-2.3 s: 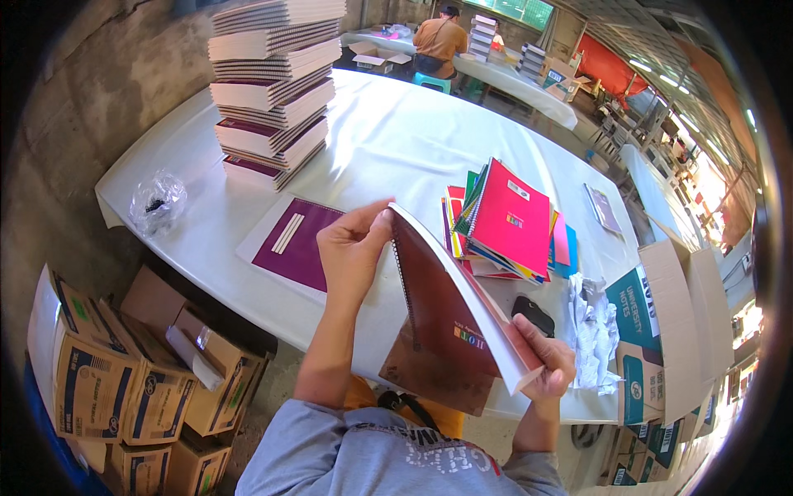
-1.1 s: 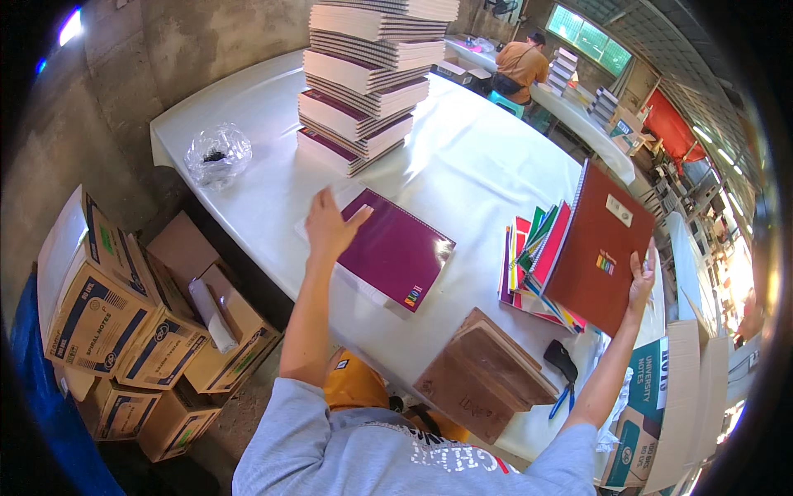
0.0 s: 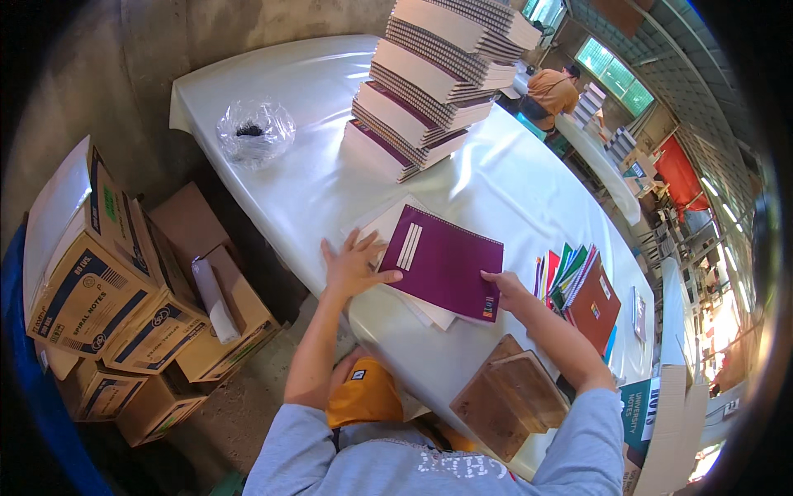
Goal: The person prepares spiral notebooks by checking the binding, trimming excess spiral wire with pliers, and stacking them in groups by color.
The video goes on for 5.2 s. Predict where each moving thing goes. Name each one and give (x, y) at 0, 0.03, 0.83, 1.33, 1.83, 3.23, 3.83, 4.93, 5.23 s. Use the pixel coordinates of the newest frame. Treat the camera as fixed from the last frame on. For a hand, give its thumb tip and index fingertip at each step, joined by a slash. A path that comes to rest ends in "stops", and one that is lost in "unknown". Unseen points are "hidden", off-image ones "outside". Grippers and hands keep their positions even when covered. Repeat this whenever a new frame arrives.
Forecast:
purple notebook: (442, 263) (443, 262) (446, 271) (562, 397) (544, 420) (613, 341) (548, 372) (602, 392) (602, 390)
left hand: (402, 283)/(381, 244) (402, 283)/(380, 242) (394, 278)/(371, 233) (479, 383)/(482, 359) (491, 398)/(491, 371) (499, 342)/(496, 325) (470, 352)/(482, 333) (590, 424)/(587, 416) (588, 424)/(586, 416)
right hand: (479, 272)/(477, 272) (479, 271)/(477, 269) (465, 281)/(466, 269) (570, 437)/(591, 420) (525, 446)/(549, 438) (596, 398)/(614, 383) (610, 406)/(615, 399) (590, 400)/(594, 400) (624, 399)/(627, 389)

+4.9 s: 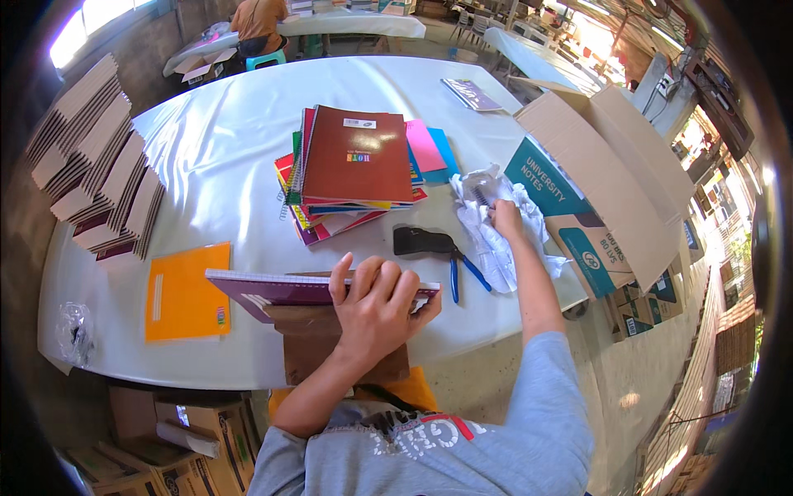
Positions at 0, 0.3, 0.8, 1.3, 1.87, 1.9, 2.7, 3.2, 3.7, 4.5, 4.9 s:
purple notebook: (316, 294) (313, 292) (314, 289) (317, 290) (313, 289) (312, 290) (297, 294) (291, 297) (289, 297) (277, 296) (313, 299)
black rubber pad: (423, 241) (423, 241) (423, 241) (423, 241) (423, 241) (423, 241) (423, 241) (413, 230) (498, 280) (436, 323) (432, 248)
black spiral wire coil: hidden hidden hidden (446, 265) (453, 283) (452, 283) (436, 302) (461, 333) (457, 329) (468, 354) (450, 308)
left hand: (433, 287)/(406, 289) (426, 291)/(401, 294) (432, 287)/(406, 287) (438, 285)/(408, 281) (434, 293)/(406, 285) (434, 293)/(406, 285) (409, 304)/(370, 295) (415, 325)/(374, 312) (416, 322)/(371, 311) (411, 321)/(351, 263) (340, 297)/(282, 280)
right hand: (484, 212)/(491, 206) (514, 181)/(508, 169) (494, 206)/(483, 187) (454, 273)/(445, 257) (454, 290)/(441, 275) (454, 290)/(441, 276) (449, 303)/(429, 292) (438, 241)/(427, 227) (473, 288)/(457, 288) (428, 298)/(418, 289) (401, 250)/(392, 245)

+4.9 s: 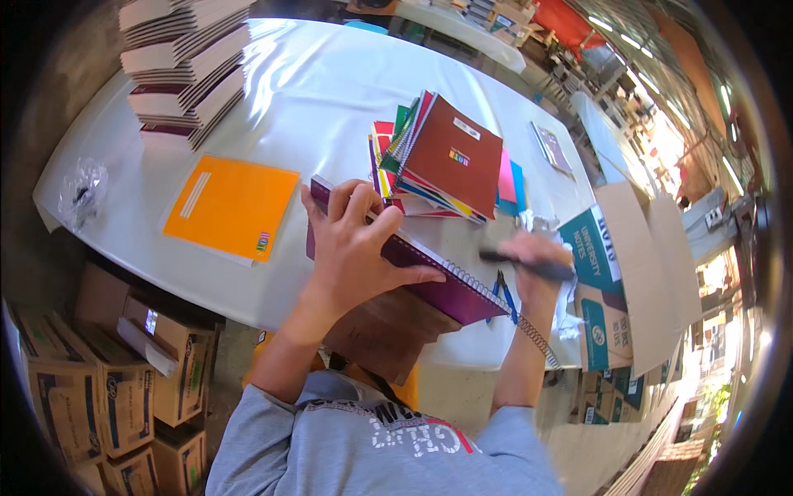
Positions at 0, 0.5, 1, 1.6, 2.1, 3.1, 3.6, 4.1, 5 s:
purple notebook: (409, 263) (403, 263) (410, 262) (402, 260) (396, 263) (434, 232) (438, 249) (438, 257) (401, 283)
black rubber pad: (530, 264) (508, 262) (467, 246) (368, 204) (354, 205) hidden hidden hidden (478, 263)
black spiral wire coil: (518, 320) (485, 290) (470, 277) (438, 265) (422, 259) (352, 236) (346, 255) (344, 261) (329, 253)
left hand: (432, 273)/(389, 232) (427, 267)/(389, 217) (407, 248)/(364, 197) (383, 248)/(315, 183) (382, 256)/(315, 191) (300, 151)/(339, 122) (307, 177)/(339, 166) (302, 174)/(332, 181) (306, 181)/(312, 176)
right hand: (498, 255)/(492, 247) (467, 251)/(461, 238) (449, 228)/(434, 200) (400, 224)/(379, 200) (381, 224)/(355, 202) (502, 236)/(504, 195) (505, 268)/(522, 225) (508, 269)/(521, 241) (494, 314)/(489, 290)

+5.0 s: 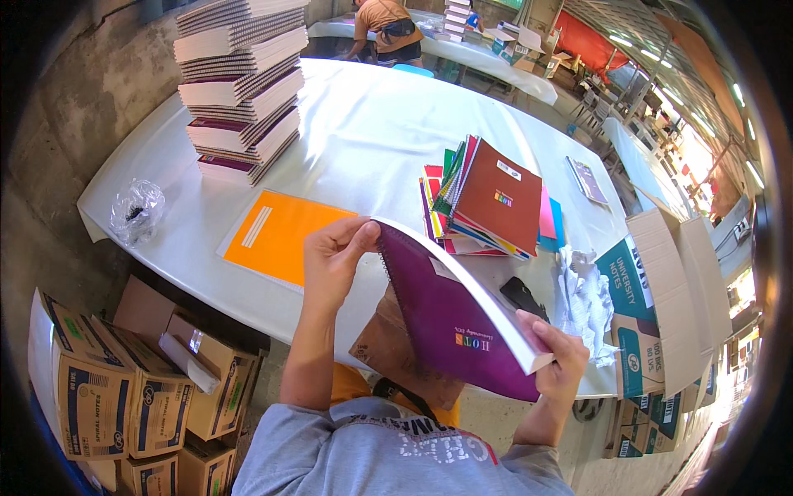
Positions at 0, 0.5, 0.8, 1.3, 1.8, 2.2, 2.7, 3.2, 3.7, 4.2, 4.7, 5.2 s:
purple notebook: (458, 312) (540, 160) (501, 191) (494, 190) stops
orange notebook: (283, 238) (283, 238) (297, 239) (291, 244) (265, 223) (268, 256) (290, 229) (449, 221) (434, 298) (477, 292) (453, 293) (455, 289)
black spiral wire coil: (393, 288) (490, 138) (468, 164) (456, 163) stops
left hand: (374, 224)/(378, 220) (267, 206)/(259, 197) (265, 238)/(231, 222) (256, 249)/(232, 229) (201, 245)/(189, 234) (226, 270)/(210, 253) (264, 282)/(247, 262) (383, 264)/(368, 252) (364, 298)/(367, 283) (461, 309)/(447, 262) (530, 344)/(518, 333) (532, 335)/(522, 325)
right hand: (535, 341)/(531, 319) (580, 178)/(586, 165) (526, 207)/(536, 189) (402, 304)/(375, 249) (349, 296)/(372, 226) (328, 278)/(330, 260) (358, 285)/(366, 276) (513, 298)/(519, 288) (528, 352)/(523, 324) (572, 290)/(576, 280) (618, 264)/(620, 241) (550, 338)/(558, 323)

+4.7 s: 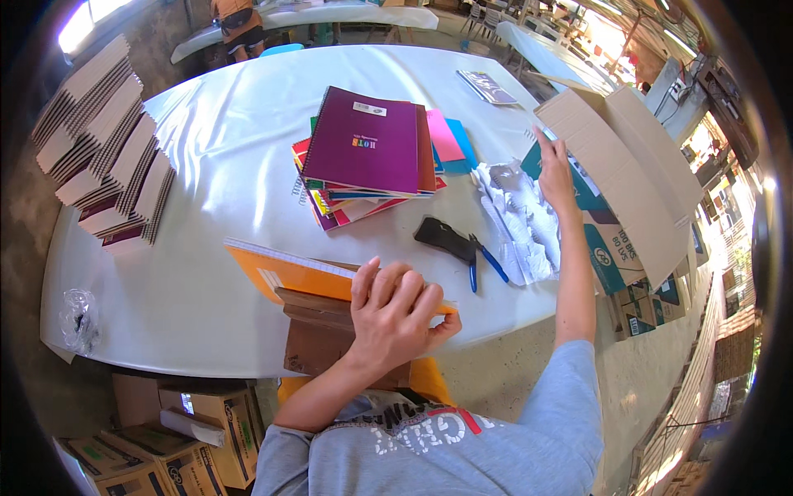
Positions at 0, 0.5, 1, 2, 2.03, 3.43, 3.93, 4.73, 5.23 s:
orange notebook: (332, 281) (333, 276) (332, 281) (307, 286) (305, 285) (310, 277) (313, 277) (324, 278) (326, 283)
black rubber pad: (444, 238) (444, 238) (444, 238) (444, 238) (438, 235) (521, 314) (506, 310) (413, 294) (391, 283)
black spiral wire coil: hidden (467, 277) (462, 290) (472, 321) (478, 328) (488, 324) (508, 336) (466, 326) (459, 317)
left hand: (447, 300)/(425, 295) (447, 288)/(427, 284) (445, 298)/(430, 285) (426, 314)/(383, 303) (426, 317)/(384, 306) (443, 305)/(390, 293) (431, 306)/(391, 275) (368, 289)/(320, 261) (355, 295)/(299, 270)
right hand: (540, 162)/(533, 137) (471, 284)/(471, 266) (463, 302)/(464, 286) (458, 268)/(451, 259) (462, 259)/(457, 246) (502, 311)/(492, 306) (484, 298)/(463, 295) (424, 266)/(414, 261) (403, 252)/(395, 251)

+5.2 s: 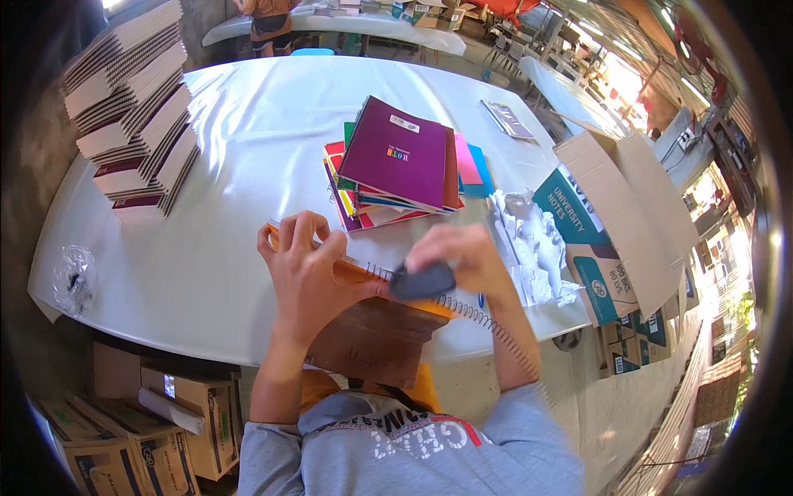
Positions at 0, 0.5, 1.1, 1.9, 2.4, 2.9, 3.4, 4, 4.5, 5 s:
orange notebook: (359, 275) (393, 281) (380, 278) (377, 289) (308, 273) (389, 248) (396, 255) (371, 293) (362, 317) (423, 167)
black rubber pad: (423, 281) (387, 239) (382, 232) (416, 230) (494, 254) (494, 254) (494, 254) (494, 254) (494, 254) hidden
black spiral wire coil: (481, 319) (445, 284) (402, 271) (380, 275) (333, 296) (310, 268) (308, 262) (302, 293) (295, 275) (331, 162)
left hand: (385, 290)/(337, 259) (377, 275)/(330, 242) (354, 263)/(287, 228) (339, 275)/(274, 245) (214, 265)/(199, 166) (259, 167)/(273, 154) (266, 186)/(277, 177) (265, 206)/(277, 197) (260, 221)/(268, 226) (234, 244)/(233, 231)
right hand: (437, 255)/(429, 254) (410, 233)/(398, 228) (367, 239)/(347, 228) (439, 234)/(422, 220) (442, 224)/(419, 208) (452, 209)/(472, 165) (466, 240)/(488, 200) (460, 315)/(471, 309) (450, 366)/(457, 369) (500, 147)/(523, 123)

